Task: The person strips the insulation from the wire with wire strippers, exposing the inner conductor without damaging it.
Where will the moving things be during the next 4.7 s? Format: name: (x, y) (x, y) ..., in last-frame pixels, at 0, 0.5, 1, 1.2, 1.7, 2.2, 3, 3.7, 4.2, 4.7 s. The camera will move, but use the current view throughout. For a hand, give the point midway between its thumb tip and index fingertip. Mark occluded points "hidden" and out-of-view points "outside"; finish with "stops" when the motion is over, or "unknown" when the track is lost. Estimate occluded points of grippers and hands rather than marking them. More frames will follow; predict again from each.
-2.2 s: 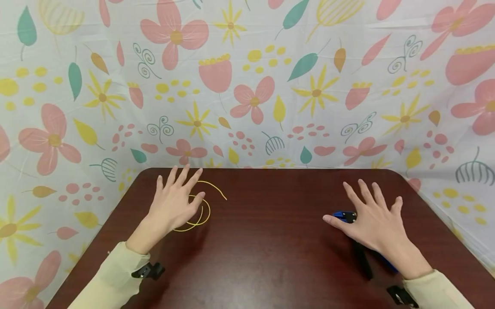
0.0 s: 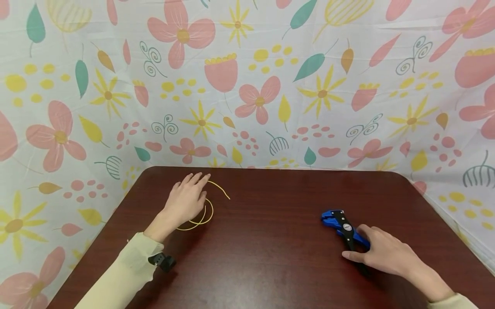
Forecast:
coiled yellow wire: (203, 207) (203, 207) (203, 207) (203, 207) (204, 208) (203, 209) (202, 214) (202, 217) (199, 220) (199, 221)
blue and black wire stripper: (348, 233) (342, 229) (340, 229) (338, 228) (332, 227) (331, 226) (328, 227) (326, 226) (324, 227) (322, 225)
left hand: (216, 184) (220, 184) (221, 186) (222, 188) (225, 189) (226, 191) (226, 197) (228, 204) stops
right hand: (358, 240) (358, 244) (359, 245) (357, 244) (356, 243) (355, 243) (354, 240) (351, 244) (348, 247) (343, 244)

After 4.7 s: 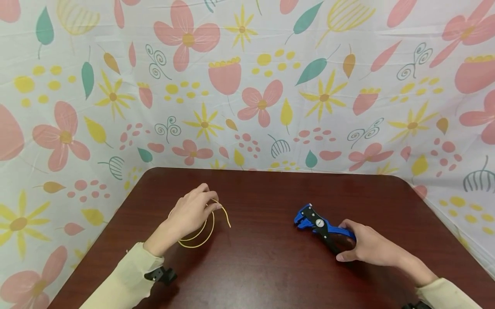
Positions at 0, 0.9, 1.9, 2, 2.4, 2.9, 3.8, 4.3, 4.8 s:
coiled yellow wire: (201, 221) (205, 223) (216, 223) (217, 224) (221, 224) (221, 223) (226, 221) (230, 222) (235, 222)
blue and black wire stripper: (323, 227) (318, 228) (309, 223) (307, 223) (303, 222) (300, 217) (296, 220) (290, 223) (289, 223)
left hand: (228, 207) (230, 205) (239, 203) (239, 202) (240, 201) (240, 199) (242, 196) stops
right hand: (344, 246) (334, 243) (318, 236) (316, 237) (312, 238) (307, 230) (298, 224) (290, 232) (287, 238)

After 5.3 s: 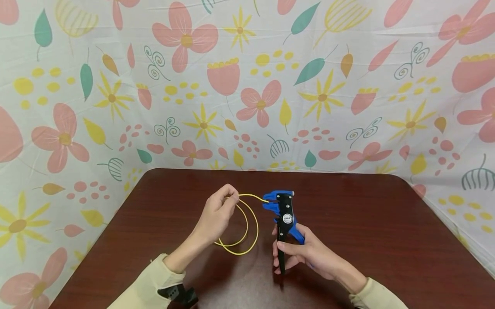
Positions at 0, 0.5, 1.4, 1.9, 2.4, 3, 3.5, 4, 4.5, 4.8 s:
coiled yellow wire: (236, 223) (236, 223) (244, 224) stops

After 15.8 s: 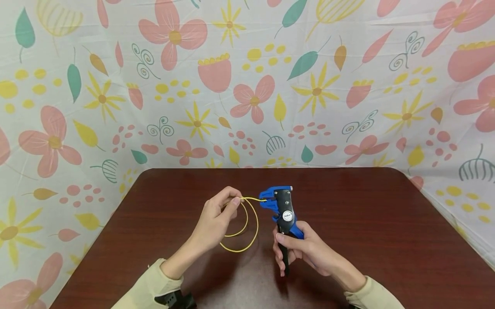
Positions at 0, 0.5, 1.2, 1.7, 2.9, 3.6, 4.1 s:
coiled yellow wire: (236, 222) (236, 223) (226, 218) (226, 220) (223, 218) stops

